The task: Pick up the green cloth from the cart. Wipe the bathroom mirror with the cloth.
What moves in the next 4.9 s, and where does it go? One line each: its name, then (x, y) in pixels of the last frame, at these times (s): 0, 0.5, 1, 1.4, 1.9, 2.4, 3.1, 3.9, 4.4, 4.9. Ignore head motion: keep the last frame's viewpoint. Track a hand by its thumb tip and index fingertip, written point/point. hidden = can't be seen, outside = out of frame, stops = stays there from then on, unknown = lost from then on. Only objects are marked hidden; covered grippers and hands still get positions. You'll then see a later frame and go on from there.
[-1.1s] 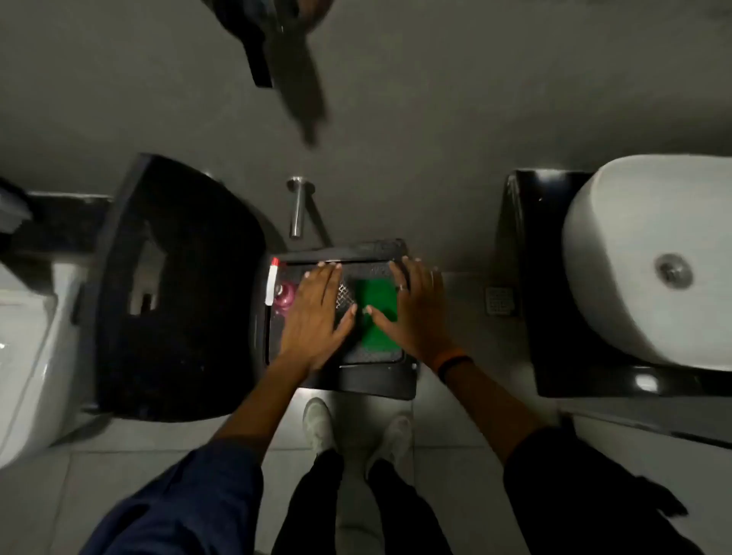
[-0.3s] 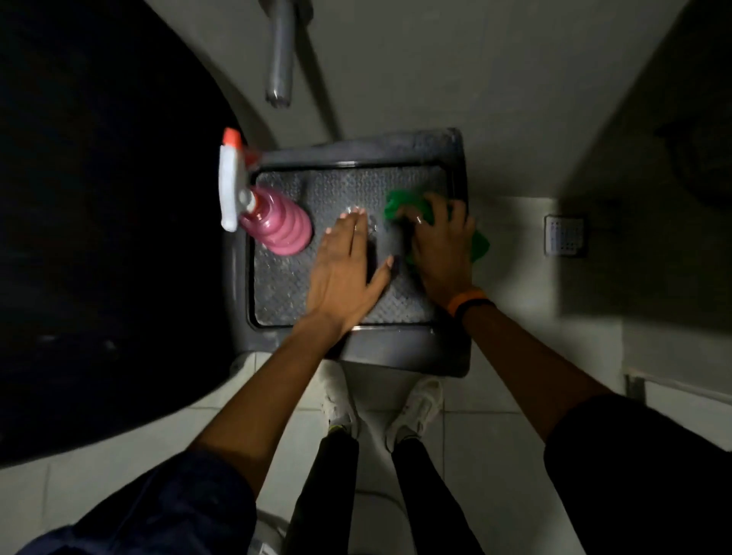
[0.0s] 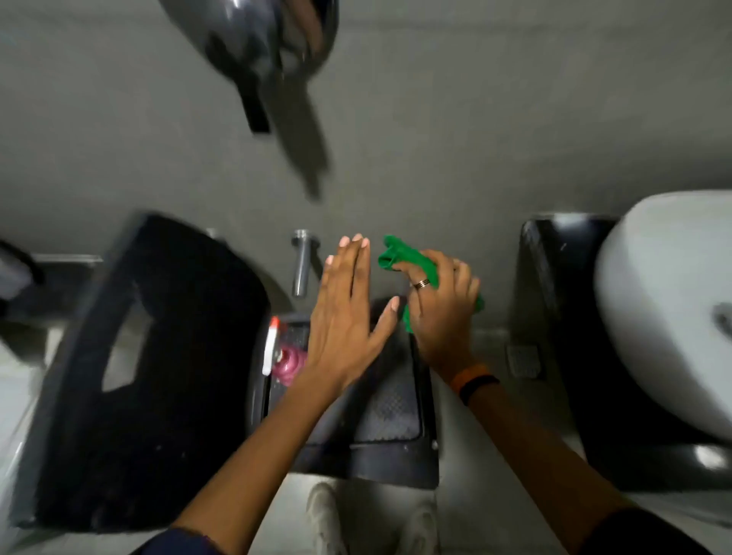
green cloth: (421, 272) hidden hidden hidden hidden hidden hidden hidden outside outside

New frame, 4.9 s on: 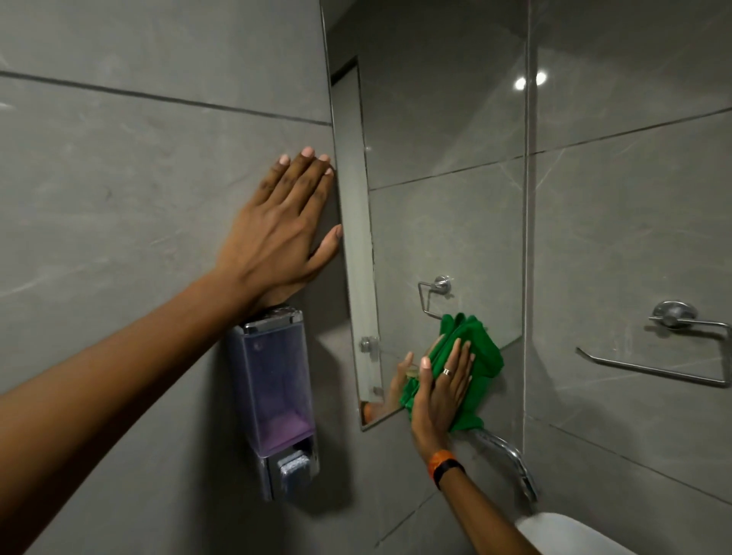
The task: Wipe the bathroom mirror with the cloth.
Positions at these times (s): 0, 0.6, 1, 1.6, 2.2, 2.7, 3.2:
green cloth: (464, 366) (418, 339) (408, 207) (387, 5) outside outside outside
left hand: (339, 223)/(321, 162) (323, 215)/(304, 156) (312, 201)/(291, 140) (265, 89)/(231, 22) outside unknown
right hand: (428, 359)/(461, 343) (359, 317)/(403, 303) (340, 164)/(392, 153) outside outside outside outside

